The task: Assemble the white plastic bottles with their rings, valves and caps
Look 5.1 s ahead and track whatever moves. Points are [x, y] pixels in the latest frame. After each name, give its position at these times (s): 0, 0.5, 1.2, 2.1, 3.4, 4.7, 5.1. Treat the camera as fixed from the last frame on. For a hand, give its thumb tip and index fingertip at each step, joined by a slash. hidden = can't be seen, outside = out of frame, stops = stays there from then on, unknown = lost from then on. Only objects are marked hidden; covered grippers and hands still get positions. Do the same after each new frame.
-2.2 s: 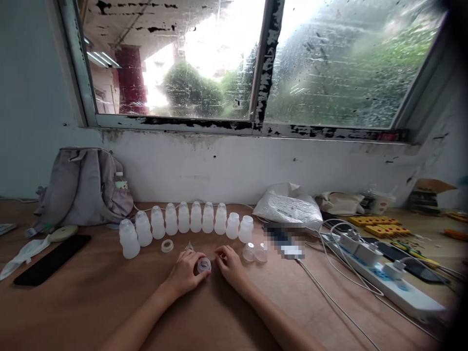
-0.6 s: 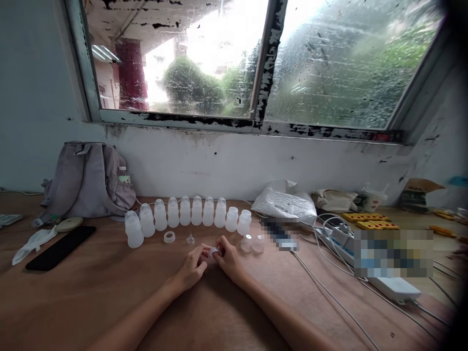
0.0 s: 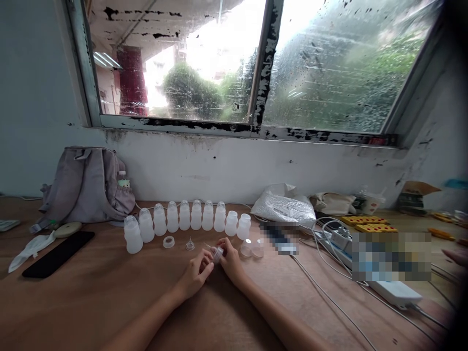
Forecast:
white plastic bottle: [231, 224] [231, 224] [226, 236] [210, 247] [214, 251] [216, 255] [219, 256]
white screw ring: [218, 255] [208, 249] [199, 244] [194, 243] [197, 245] [199, 250] [203, 252]
clear silicone nipple valve: [214, 254] [202, 249] [193, 244] [187, 241] [191, 242] [192, 248] [196, 250]
left hand: [212, 264]/[213, 262] [204, 246]/[203, 248] [196, 242]/[196, 240] [189, 238]/[190, 244] [192, 245]/[190, 235] [202, 250]/[201, 243] [208, 256]/[205, 243]
right hand: [221, 255]/[218, 248] [216, 253]/[214, 240] [226, 227]/[226, 226] [214, 255]/[208, 236] [220, 239]/[215, 248] [223, 240]/[219, 255] [222, 244]/[219, 256]

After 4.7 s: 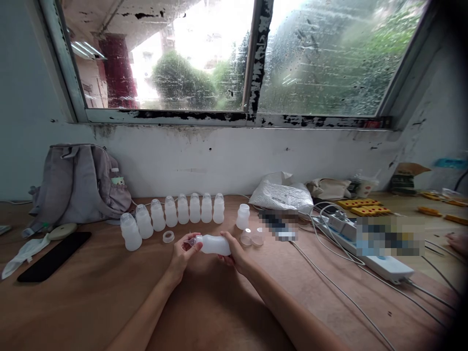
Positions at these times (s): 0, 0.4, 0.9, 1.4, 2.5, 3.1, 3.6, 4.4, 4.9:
white plastic bottle: [216, 246] [220, 246] [208, 242] [200, 248] [208, 257] [211, 265] [196, 261] [215, 260] [216, 246]
white screw ring: [199, 243] [203, 244] [192, 231] [194, 229] [217, 238] [229, 257] [216, 263] [233, 253] [221, 233]
clear silicone nipple valve: [192, 241] [196, 242] [186, 226] [191, 222] [222, 230] [237, 254] [224, 266] [239, 250] [224, 227]
clear plastic dome cap: [246, 237] [246, 237] [246, 237] [246, 232] [222, 230] [238, 254] [225, 266] [240, 250] [223, 228]
left hand: [202, 242]/[200, 235] [208, 247]/[205, 235] [203, 240]/[200, 232] [202, 240]/[196, 233] [214, 250]/[215, 243] [212, 248]/[213, 252] [178, 236]/[189, 247] [217, 260]/[214, 245] [213, 254]/[213, 242]
right hand: [222, 231]/[220, 246] [222, 234]/[220, 247] [216, 233]/[210, 240] [241, 228]/[245, 227] [229, 226]/[226, 220] [231, 221]/[228, 235] [219, 234]/[216, 252] [237, 218]/[234, 232] [232, 222]/[227, 227]

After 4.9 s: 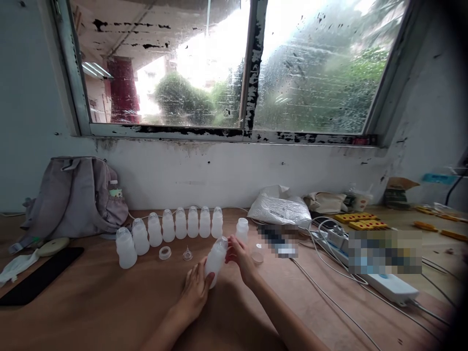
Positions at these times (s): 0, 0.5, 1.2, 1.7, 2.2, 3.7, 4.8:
white plastic bottle: [214, 263] [219, 251] [229, 228] stops
white screw ring: [220, 249] [220, 237] [230, 217] stops
white screw ring: [165, 253] [165, 253] [166, 254] [167, 254] [198, 263] [205, 270] [212, 269]
clear silicone nipple valve: [188, 254] [188, 254] [188, 254] [187, 253] [207, 269] [206, 267] [211, 268]
clear plastic dome cap: [222, 244] [221, 230] [231, 212] stops
left hand: [212, 273]/[212, 259] [201, 266]/[204, 254] [173, 256]/[172, 248] [169, 258]/[168, 254] [199, 267]/[199, 256] [202, 262]/[203, 266] [210, 272]/[211, 272]
right hand: [231, 237]/[226, 242] [219, 234]/[220, 225] [230, 214]/[231, 209] [193, 253]/[194, 246] [204, 275]/[202, 267] [215, 275]/[206, 259] [216, 270]/[216, 262]

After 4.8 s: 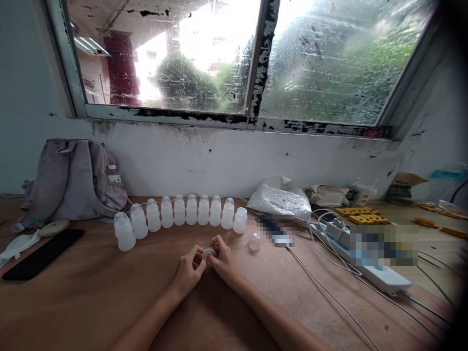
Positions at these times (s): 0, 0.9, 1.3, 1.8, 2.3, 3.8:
white plastic bottle: [240, 221] [240, 221] [239, 218] [235, 229] [209, 245] [211, 251]
white screw ring: [208, 255] [209, 255] [197, 252] [197, 247] [192, 242] [197, 247]
clear silicone nipple valve: [207, 254] [204, 254] [193, 251] [191, 246] [187, 242] [191, 245]
left hand: [206, 258]/[207, 258] [204, 249]/[204, 249] [197, 251]/[197, 248] [194, 243]/[194, 244] [187, 237]/[190, 242] [191, 245]/[189, 235]
right hand: [213, 256]/[212, 249] [209, 253]/[208, 245] [238, 226]/[242, 211] [234, 224]/[237, 219] [206, 255]/[207, 236] [209, 261]/[205, 239]

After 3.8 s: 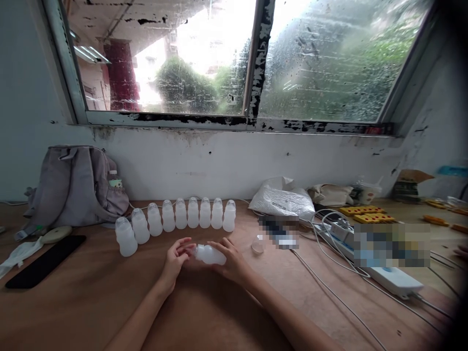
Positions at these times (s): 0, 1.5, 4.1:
white plastic bottle: [213, 255] [210, 260] [208, 272]
white screw ring: [199, 252] [197, 242] [221, 260]
clear silicone nipple valve: [192, 250] [191, 235] [228, 254]
clear plastic dome cap: [257, 245] [257, 245] [228, 254]
left hand: [192, 250]/[190, 239] [198, 246]/[207, 243] [208, 269]/[211, 261]
right hand: [211, 266]/[207, 243] [214, 244]/[212, 246] [233, 256]/[231, 245]

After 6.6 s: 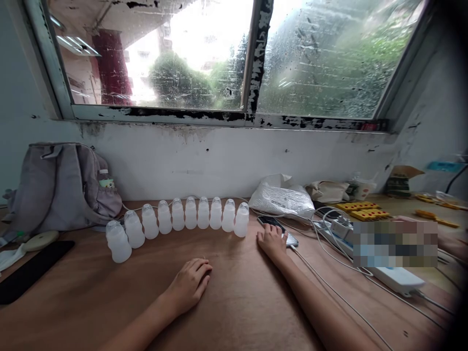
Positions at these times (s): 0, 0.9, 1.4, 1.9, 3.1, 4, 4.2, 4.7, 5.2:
white plastic bottle: [119, 245] [119, 245] [119, 245] [116, 240] [196, 302] [192, 270] [205, 270] [209, 299] [200, 290]
clear plastic dome cap: [113, 227] [113, 227] [113, 227] [114, 227] [225, 276] [240, 242] [240, 246] stops
left hand: [208, 277]/[215, 270] [209, 276]/[215, 271] [180, 251]/[182, 241] [128, 235]/[104, 234] [212, 300]/[215, 296] [204, 266]/[199, 254] [213, 281]/[206, 257] [221, 293]/[223, 287] [206, 274]/[215, 275]
right hand: [262, 232]/[263, 226] [224, 253]/[225, 255] [226, 254]/[224, 251] [227, 253]/[223, 250] [219, 265]/[224, 279] [234, 241]/[235, 233] [223, 247]/[221, 247] [213, 260]/[225, 268] [219, 252]/[220, 252]

